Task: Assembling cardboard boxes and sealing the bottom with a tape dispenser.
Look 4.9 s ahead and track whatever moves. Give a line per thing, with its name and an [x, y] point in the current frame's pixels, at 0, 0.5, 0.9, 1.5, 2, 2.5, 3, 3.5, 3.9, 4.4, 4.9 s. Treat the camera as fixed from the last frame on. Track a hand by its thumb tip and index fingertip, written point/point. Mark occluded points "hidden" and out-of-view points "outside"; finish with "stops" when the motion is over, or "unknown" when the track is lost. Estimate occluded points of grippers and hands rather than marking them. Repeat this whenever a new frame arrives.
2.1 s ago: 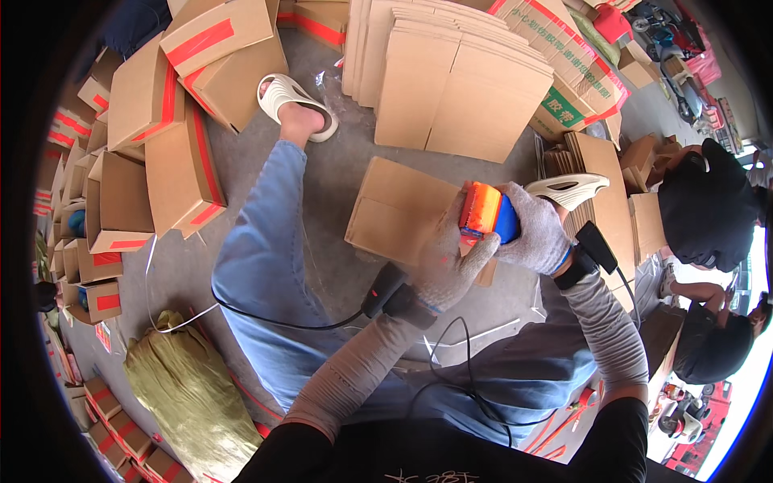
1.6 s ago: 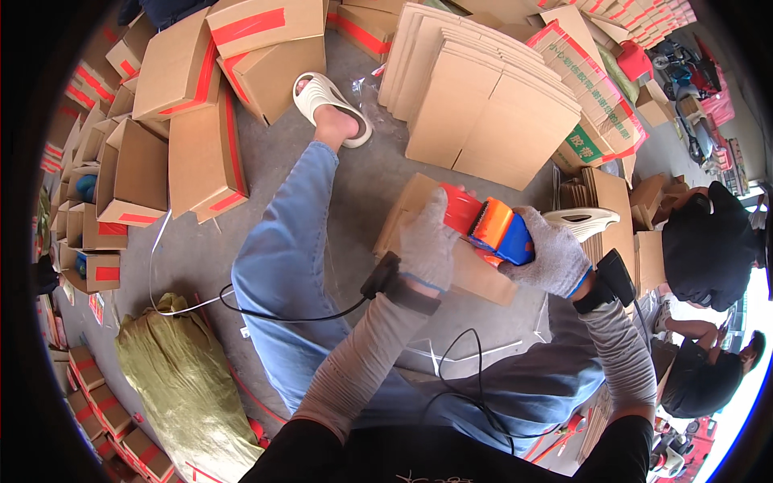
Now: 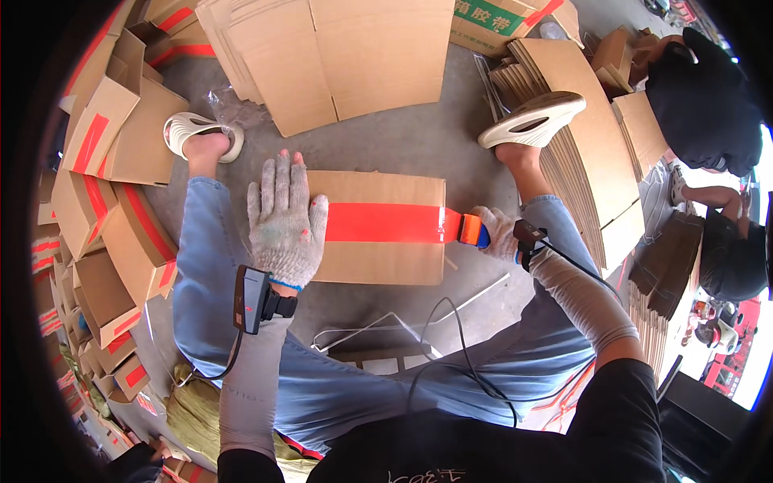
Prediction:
orange and blue tape dispenser: [472, 229] [479, 237] [484, 203] hidden [426, 261] [507, 227] [537, 201] [414, 264] [404, 278] [449, 220] [419, 285]
brown cardboard box: [350, 60] [350, 60] [350, 60] [350, 60] [350, 60] [353, 46] [373, 112] [341, 312] [311, 315] [326, 265] [325, 249]
left hand: [312, 198]/[292, 155] [334, 197]/[304, 157] [324, 240]/[273, 196] unknown
right hand: [480, 241]/[474, 209] [477, 203]/[481, 176] [456, 222]/[488, 198] unknown

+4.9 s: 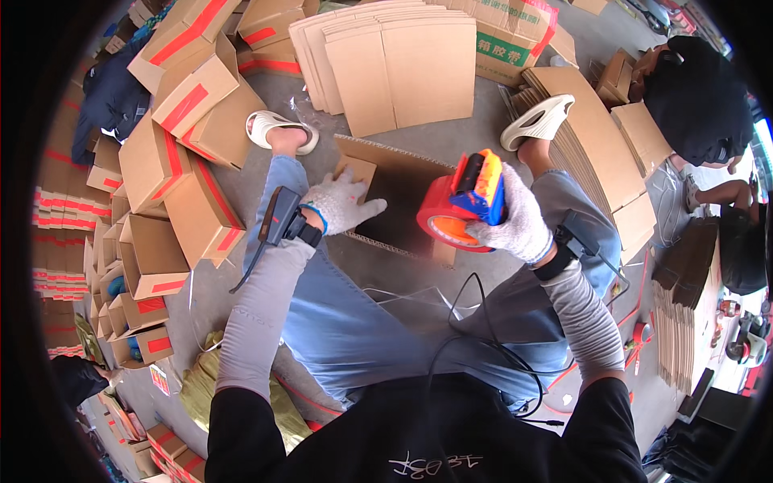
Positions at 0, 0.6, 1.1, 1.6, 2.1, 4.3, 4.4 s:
orange and blue tape dispenser: [469, 197] [478, 223] [454, 251] [419, 191] [418, 190] [479, 252] [492, 263]
brown cardboard box: [396, 199] [403, 201] [396, 207] [385, 210] [363, 206] [415, 215] [414, 214]
left hand: [378, 209]/[357, 190] [376, 181]/[375, 170] [378, 190]/[372, 157] [380, 197]/[371, 172] [387, 178]/[401, 173] [383, 194]/[366, 161] [378, 192]/[355, 158]
right hand: [463, 232]/[479, 168] [475, 251]/[491, 196] [454, 278]/[455, 222] [427, 218]/[427, 170] [421, 218]/[423, 171] [461, 252]/[459, 239] [468, 253]/[477, 237]

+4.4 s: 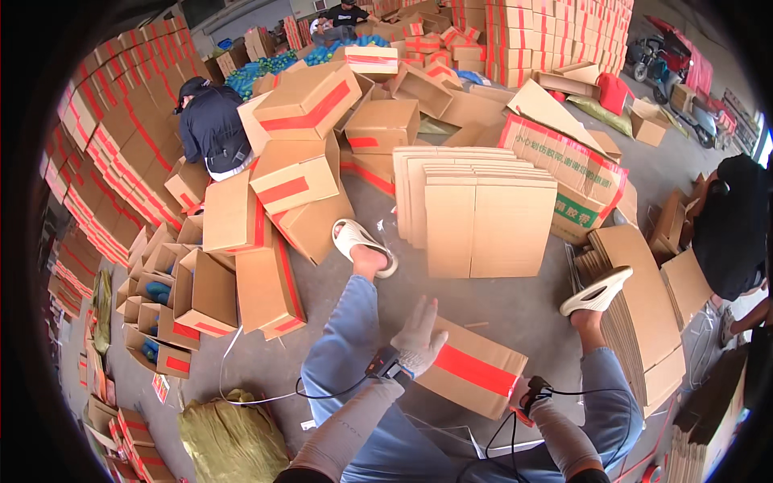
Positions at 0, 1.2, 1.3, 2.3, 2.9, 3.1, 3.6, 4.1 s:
orange and blue tape dispenser: [522, 408] [531, 335] [532, 334] [500, 343] [489, 356] [469, 385] [556, 337] [522, 356]
brown cardboard box: [469, 368] [362, 48] stops
brown cardboard box: [488, 227] [477, 217] [477, 221] [447, 361] [437, 370] [411, 373] [463, 345] [470, 347]
left hand: [439, 335]/[427, 301] [445, 207]/[437, 184] [445, 209]/[437, 186] [391, 327]/[398, 312] [382, 332]/[353, 315] [378, 342]/[361, 317] [393, 321]/[390, 300] [424, 333]/[422, 308]
right hand: [503, 397]/[514, 383] [518, 355]/[548, 315] [522, 354]/[551, 313] [490, 369]/[503, 322] [475, 388]/[491, 342] [470, 399]/[483, 359] [542, 336]/[569, 330] [519, 377]/[540, 331]

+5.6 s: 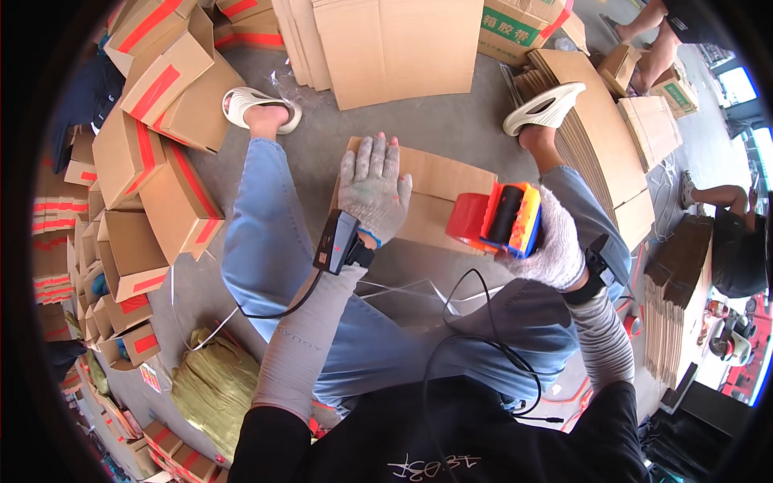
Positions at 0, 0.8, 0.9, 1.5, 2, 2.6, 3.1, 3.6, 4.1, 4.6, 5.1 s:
orange and blue tape dispenser: [505, 220] [462, 193] [465, 193] [469, 200] [450, 192] [446, 183] [444, 180] [509, 222] [513, 223] [516, 224] hidden
brown cardboard box: [420, 197] [364, 199] [364, 199] [364, 199] [364, 199] [364, 199] [420, 196] [436, 204] [438, 201] [424, 228] hidden
left hand: [401, 180]/[390, 142] [449, 188]/[449, 169] [429, 181]/[432, 161] [439, 188]/[439, 182] [301, 173]/[326, 168] [306, 139]/[327, 135] [357, 163]/[338, 155] [385, 167]/[371, 131] [389, 169]/[371, 132] [373, 218]/[350, 181] unknown
right hand: [494, 261]/[507, 193] [463, 225]/[464, 168] [465, 225]/[468, 167] [470, 228]/[471, 169] [458, 225]/[459, 169] [459, 218]/[458, 163] [450, 213]/[448, 164] [518, 239]/[513, 207] [489, 243]/[497, 222] [485, 226]/[511, 215] unknown

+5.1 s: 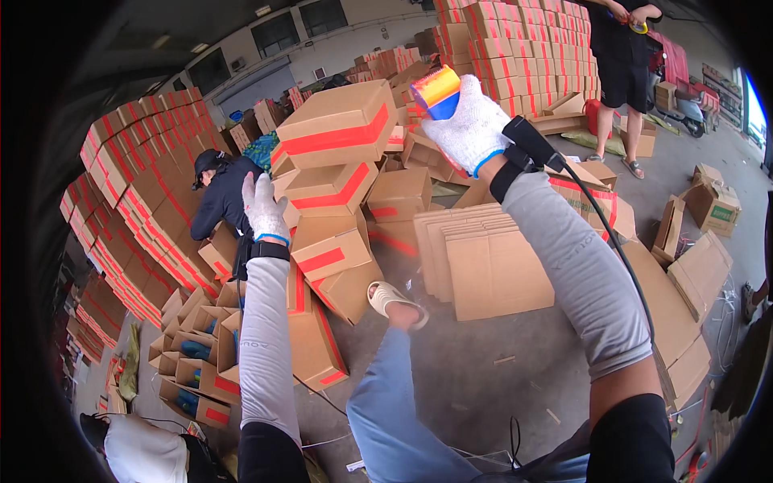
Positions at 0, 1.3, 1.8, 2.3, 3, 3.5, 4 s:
orange and blue tape dispenser: [437, 95] [594, 341] [542, 364] [543, 357] [563, 336] [546, 346] [553, 347]
brown cardboard box: [338, 123] [384, 135] stops
brown cardboard box: [498, 273] [509, 298] [490, 376] [489, 360] [497, 362] [488, 370] [489, 372]
left hand: [272, 179]/[259, 177] [475, 306]/[474, 292] [460, 352]/[457, 334] [453, 344]/[423, 326] [433, 360]/[432, 326] [428, 372]/[428, 338] [458, 379]/[450, 347]
right hand: [430, 129]/[463, 104] [578, 355]/[606, 327] [529, 388]/[546, 348] [527, 384]/[544, 345] [549, 355]/[574, 340] [533, 363]/[561, 347] [538, 362]/[567, 345]

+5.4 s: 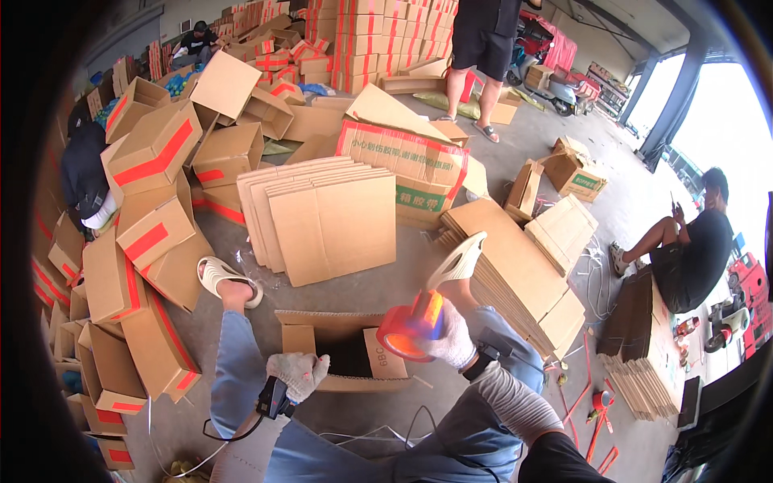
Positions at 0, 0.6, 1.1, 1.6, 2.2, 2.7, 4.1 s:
orange and blue tape dispenser: [415, 322] [373, 340] [384, 379] [348, 333] [353, 321] [329, 322] [396, 344]
brown cardboard box: [342, 350] [339, 339] [340, 340] [344, 349] [309, 344] [309, 344] [348, 332]
left hand: [324, 357]/[308, 371] [319, 320]/[311, 294] [336, 332]/[322, 305] [329, 341]/[323, 317] [322, 313]/[336, 304] [269, 334]/[280, 331] [293, 324]/[275, 302]
right hand: [412, 342]/[417, 301] [379, 360]/[375, 320] [393, 394]/[378, 356] [358, 350]/[357, 317] [356, 345]/[357, 303] [342, 341]/[337, 304] [410, 348]/[405, 337]

